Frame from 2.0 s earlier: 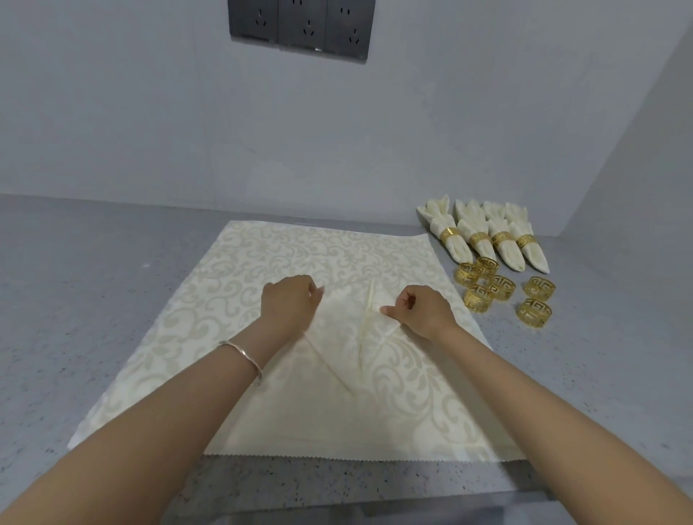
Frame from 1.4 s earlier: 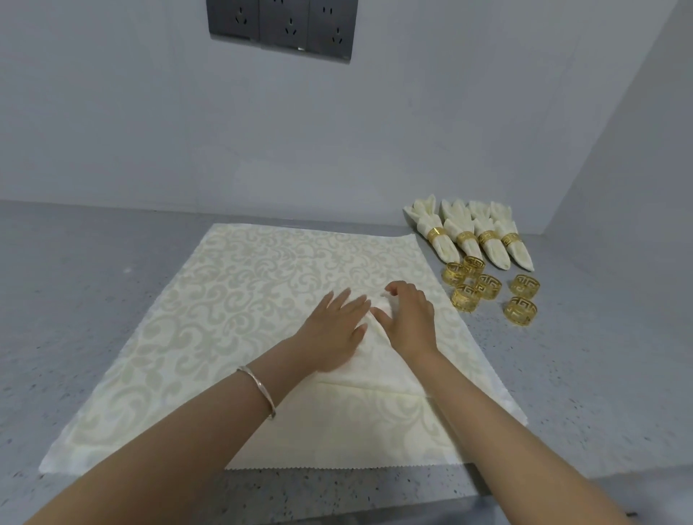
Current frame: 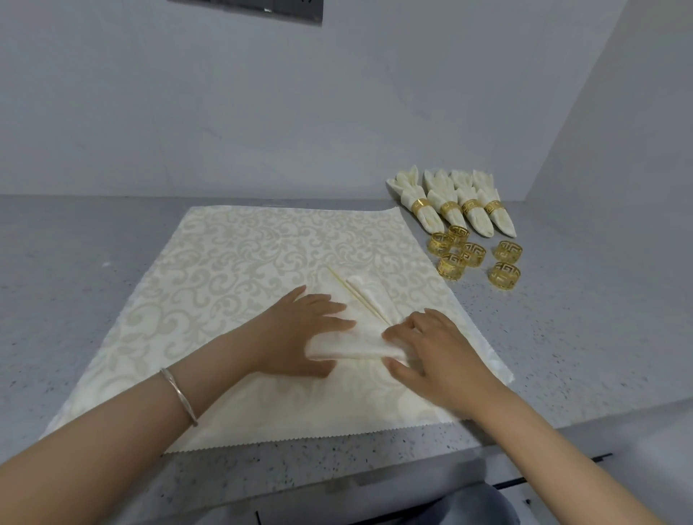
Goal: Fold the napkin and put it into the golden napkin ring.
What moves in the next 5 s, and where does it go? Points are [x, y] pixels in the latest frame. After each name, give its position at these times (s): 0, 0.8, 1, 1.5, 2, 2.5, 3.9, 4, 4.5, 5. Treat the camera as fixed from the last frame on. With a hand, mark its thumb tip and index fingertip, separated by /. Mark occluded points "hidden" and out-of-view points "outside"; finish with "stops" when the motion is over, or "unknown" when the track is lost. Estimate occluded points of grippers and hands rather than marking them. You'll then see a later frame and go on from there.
cream patterned napkin: [357, 323] [359, 311] [360, 307] [360, 307] [357, 295] [353, 306] [363, 305] [363, 305] [367, 307] [414, 302]
left hand: [340, 370]/[359, 319] [338, 288]/[326, 300] [337, 290]/[340, 272] [348, 301]/[364, 286] [337, 273]/[349, 261] [352, 354]/[361, 280] [349, 288]/[321, 285] [348, 287]/[314, 279] [368, 296]/[382, 276] [405, 301]/[412, 295]
right hand: [385, 358]/[384, 340] [382, 329]/[383, 310] [382, 325]/[376, 304] [371, 330]/[365, 296] [381, 319]/[368, 309] [351, 308]/[356, 321] [377, 318]/[383, 310] [377, 317]/[384, 308] [375, 307]/[396, 305] [431, 294]/[422, 302]

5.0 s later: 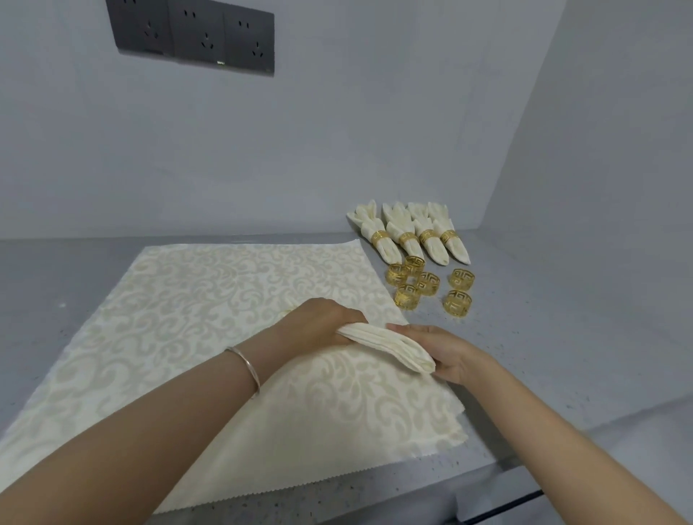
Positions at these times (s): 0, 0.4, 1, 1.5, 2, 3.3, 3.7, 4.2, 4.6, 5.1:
cream patterned napkin: [368, 336] [378, 316] [365, 299] [334, 322] [332, 336] [338, 319] [368, 254] [465, 209] [469, 235] [468, 226]
golden napkin ring: [456, 303] [456, 303] [434, 300] [360, 329] [352, 341] [339, 322] [369, 263] [471, 224] [472, 241] [470, 230]
left hand: [358, 335]/[366, 328] [376, 315]/[377, 305] [363, 301]/[355, 295] [327, 319]/[328, 310] [351, 358]/[353, 330] [327, 302]/[323, 315] [358, 231]/[350, 230] [430, 204]/[409, 196] [416, 223]/[411, 211] [398, 230]/[394, 216]
right hand: [383, 327]/[377, 335] [454, 303]/[473, 292] [431, 296]/[435, 288] [375, 320]/[373, 312] [367, 338]/[372, 331] [347, 307]/[360, 315] [383, 239]/[378, 248] [458, 221]/[474, 219] [463, 238]/[476, 238] [462, 217]/[472, 209]

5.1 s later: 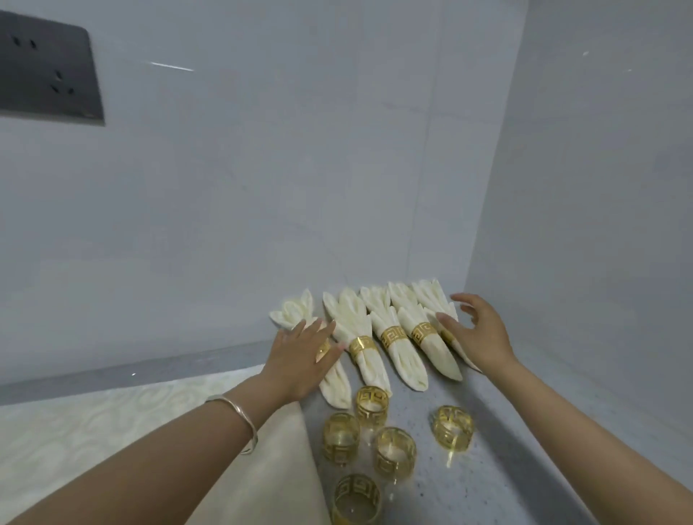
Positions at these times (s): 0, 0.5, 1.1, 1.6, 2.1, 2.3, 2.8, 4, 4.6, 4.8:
cream patterned napkin: [152, 465] [152, 465] [152, 465] outside outside outside outside outside outside outside
left hand: [340, 343]/[335, 317] outside unknown
right hand: [437, 313]/[449, 297] outside unknown

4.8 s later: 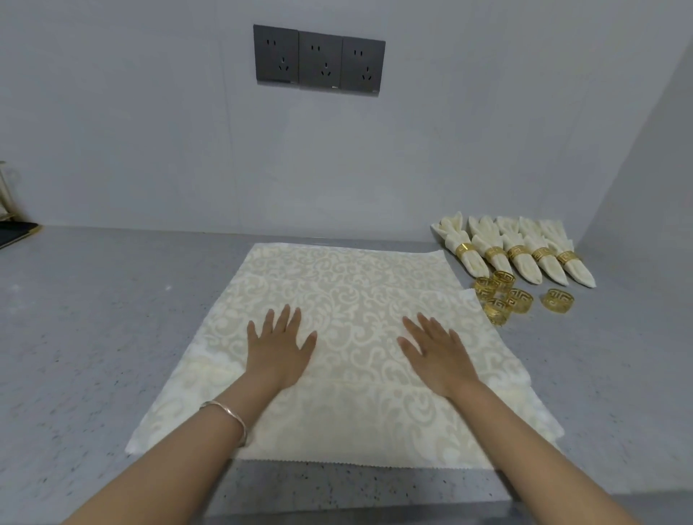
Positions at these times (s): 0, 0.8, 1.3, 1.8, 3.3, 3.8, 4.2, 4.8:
cream patterned napkin: [357, 330] [357, 330] [354, 332] [351, 330] [365, 339] [359, 336] [359, 336] [370, 336]
left hand: [312, 330]/[296, 304] [266, 325]/[239, 302] [266, 322]/[238, 297] [239, 290]/[235, 276] [294, 330]/[293, 304] [294, 331]/[294, 304] [340, 339]/[325, 306] [365, 336]/[346, 304]
right hand: [401, 339]/[404, 315] [337, 303]/[350, 282] [297, 283]/[311, 283] [285, 298]/[287, 305] [313, 320]/[307, 301] [343, 306]/[346, 288] [402, 303]/[404, 290] [401, 305]/[422, 285]

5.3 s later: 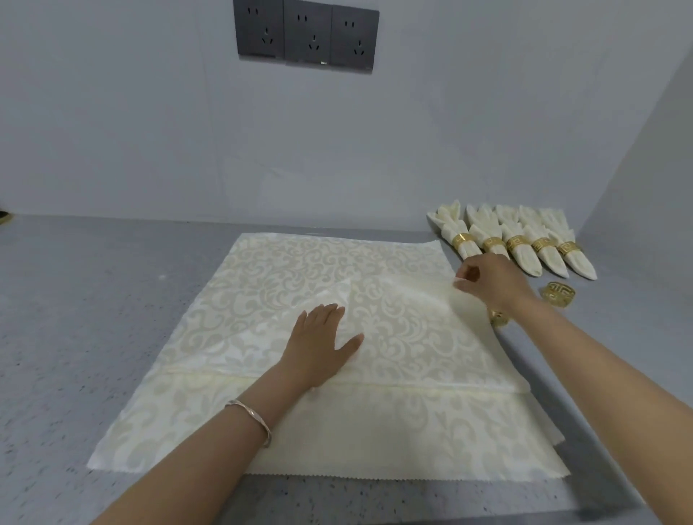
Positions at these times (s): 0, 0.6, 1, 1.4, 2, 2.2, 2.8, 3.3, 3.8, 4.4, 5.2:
cream patterned napkin: [363, 336] [348, 342] [347, 339] [346, 338] [349, 338] [349, 338] [351, 343] [350, 337] [328, 328] [325, 330] [331, 333]
left hand: [360, 333]/[341, 301] [345, 371]/[345, 334] [349, 360]/[354, 337] [352, 333]/[359, 313] [360, 346]/[357, 314] [360, 346]/[357, 313] [361, 373]/[366, 363] [372, 374]/[360, 372] [363, 351]/[350, 363] [363, 356]/[361, 301] [358, 357]/[356, 321]
right hand: [456, 282]/[459, 282] [362, 356]/[359, 358] [355, 367]/[343, 364] [365, 361]/[347, 369] [385, 328]/[384, 304] [431, 349]/[431, 320] [417, 397]/[409, 353] [469, 315]/[472, 313] [364, 274]/[373, 270] [365, 271]/[368, 258] [399, 358]/[386, 330]

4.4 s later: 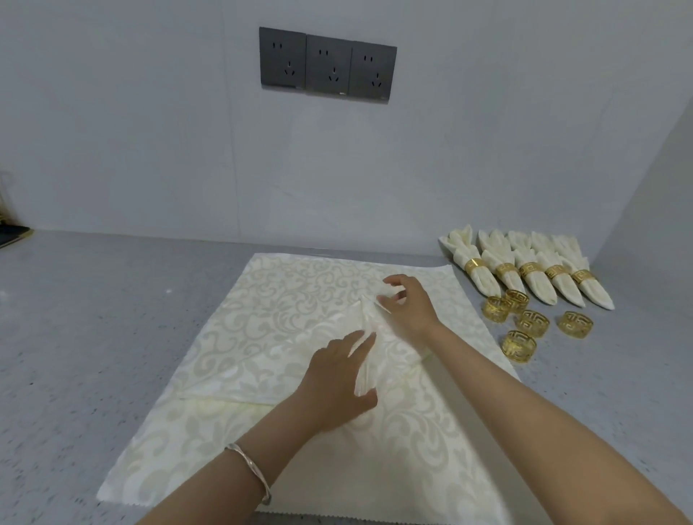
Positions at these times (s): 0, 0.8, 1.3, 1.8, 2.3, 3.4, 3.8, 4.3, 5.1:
cream patterned napkin: [338, 355] [345, 359] [342, 363] [344, 380] [352, 366] [385, 359] [388, 359] [383, 359] [380, 361]
left hand: [378, 384]/[376, 328] [373, 385]/[370, 347] [365, 348]/[373, 337] [276, 362]/[332, 355] [292, 381]/[312, 376] [352, 318]/[348, 307] [384, 362]/[345, 324] [374, 362]/[357, 332] [390, 380]/[375, 336]
right hand: [379, 296]/[382, 283] [415, 388]/[401, 357] [356, 418]/[340, 390] [410, 400]/[401, 395] [389, 401]/[411, 413] [418, 354]/[428, 343] [416, 333]/[419, 320] [409, 325]/[402, 317] [395, 328]/[395, 305]

